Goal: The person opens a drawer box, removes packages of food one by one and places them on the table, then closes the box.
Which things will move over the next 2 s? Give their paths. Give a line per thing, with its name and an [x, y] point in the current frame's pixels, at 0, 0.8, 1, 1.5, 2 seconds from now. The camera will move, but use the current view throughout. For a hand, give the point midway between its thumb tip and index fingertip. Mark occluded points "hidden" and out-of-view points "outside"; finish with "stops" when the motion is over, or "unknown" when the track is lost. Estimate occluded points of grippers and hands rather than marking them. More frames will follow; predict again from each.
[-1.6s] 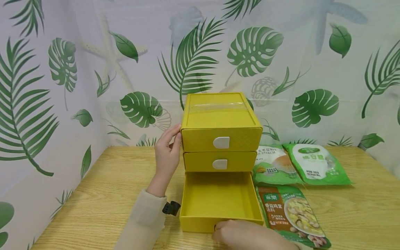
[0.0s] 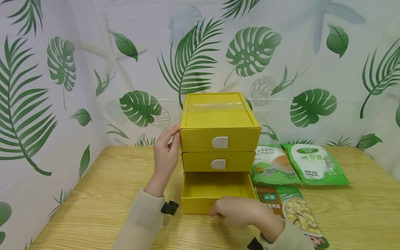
yellow bottom drawer: [218, 192] [218, 187] [218, 185] [217, 183] hidden
right hand: [220, 210] [218, 201] [218, 199] [219, 193] unknown

